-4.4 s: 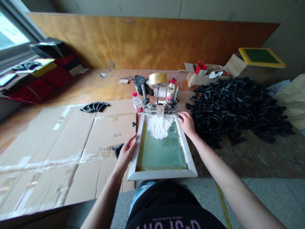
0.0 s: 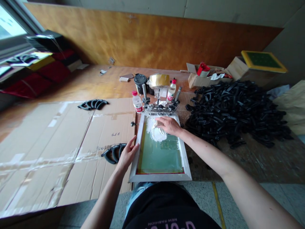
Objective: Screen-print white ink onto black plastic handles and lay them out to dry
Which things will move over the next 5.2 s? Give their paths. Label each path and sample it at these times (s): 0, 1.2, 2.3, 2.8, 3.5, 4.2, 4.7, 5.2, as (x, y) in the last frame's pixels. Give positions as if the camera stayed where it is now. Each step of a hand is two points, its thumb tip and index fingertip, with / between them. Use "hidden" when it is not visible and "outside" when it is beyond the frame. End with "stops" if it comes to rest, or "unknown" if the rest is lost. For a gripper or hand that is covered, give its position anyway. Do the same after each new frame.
screen printing frame with green mesh: (161, 147) (150, 118) (161, 147) (160, 146) (161, 138) (162, 117) stops
small wooden squeegee: (157, 125) (164, 106) (164, 106) (158, 131) (160, 117) (161, 105) stops
black plastic handle: hidden (97, 167) (100, 161) stops
black plastic handle: hidden hidden hidden hidden hidden (154, 136) (129, 149) (94, 166)
black plastic handle: hidden hidden hidden hidden hidden hidden (192, 134) (173, 130)
left hand: (139, 143)/(136, 137) (103, 162)/(108, 169) (133, 134)/(138, 135) (140, 145)/(138, 140) unknown
right hand: (158, 128)/(155, 123) (192, 127)/(189, 125) (182, 120)/(181, 123) (163, 132)/(161, 133) (161, 121)/(157, 113) (159, 142)/(159, 141) (196, 138)/(194, 134) (175, 133)/(173, 131)

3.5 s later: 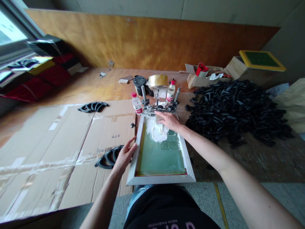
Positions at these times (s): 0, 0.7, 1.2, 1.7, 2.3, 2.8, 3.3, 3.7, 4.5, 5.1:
screen printing frame with green mesh: (161, 139) (161, 119) (161, 119) (161, 119) (160, 148) (159, 134) (158, 146) (158, 148) (158, 149) (155, 120)
small wooden squeegee: (159, 118) (160, 106) (160, 106) (160, 106) (160, 106) (160, 106) (160, 106) (159, 121) (159, 118) (161, 105)
black plastic handle: hidden (154, 137) (129, 151) (94, 169) stops
black plastic handle: hidden hidden (193, 134) (173, 131) hidden hidden hidden hidden hidden (162, 134)
right hand: (160, 122)/(156, 114) (159, 143)/(159, 142) (196, 139)/(194, 134) (175, 133)/(172, 132) (183, 120)/(178, 120) unknown

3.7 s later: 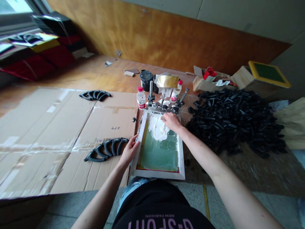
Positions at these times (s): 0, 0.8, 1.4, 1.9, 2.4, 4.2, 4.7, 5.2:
screen printing frame with green mesh: (160, 146) (160, 146) (165, 117) stops
small wooden squeegee: (163, 119) (164, 116) (167, 105) stops
nested bunch of black handles: (105, 150) (105, 150) (105, 150) (105, 150) (96, 151) (91, 107) stops
black plastic handle: hidden hidden (164, 132) (103, 164) (86, 160) hidden hidden hidden
black plastic handle: hidden hidden hidden hidden hidden hidden (204, 158) (192, 144)
left hand: (141, 142)/(139, 136) (139, 139)/(138, 135) (138, 118)/(142, 117) (101, 163)/(114, 167) (87, 160)/(92, 167) unknown
right hand: (164, 121)/(163, 119) (162, 119)/(161, 111) (168, 136)/(167, 132) (123, 159)/(120, 154) (108, 156)/(109, 152) unknown

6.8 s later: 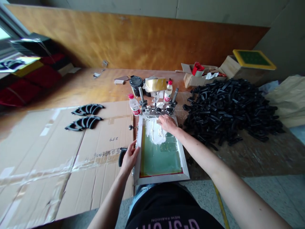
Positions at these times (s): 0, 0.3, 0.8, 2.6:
small wooden squeegee: (160, 121) (160, 136) (159, 118) (164, 111)
left hand: (140, 147)/(138, 142) (140, 147)/(138, 143) (136, 144)/(135, 139) (132, 140)/(137, 139)
right hand: (160, 124)/(159, 122) (163, 139)/(161, 141) (159, 121)/(156, 113) (182, 126)/(178, 124)

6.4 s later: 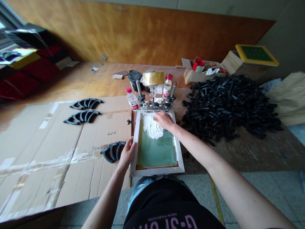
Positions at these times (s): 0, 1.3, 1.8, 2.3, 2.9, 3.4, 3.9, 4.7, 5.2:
screen printing frame with green mesh: (157, 142) (155, 113) (155, 113) (155, 113) (158, 143) (157, 141) (156, 143) (154, 112) (154, 112)
small wooden squeegee: (157, 118) (158, 101) (158, 101) (158, 101) (158, 101) (155, 124) (157, 133) (157, 100) (157, 100)
black plastic handle: hidden (159, 130) (132, 143) (100, 159) stops
black plastic handle: hidden hidden (195, 132) (167, 127) hidden hidden hidden (158, 130) (105, 162)
left hand: (136, 142)/(134, 138) (133, 120)/(138, 119) unknown
right hand: (157, 122)/(156, 120) (163, 131)/(164, 127) (191, 139)/(190, 137) (169, 131)/(168, 132) unknown

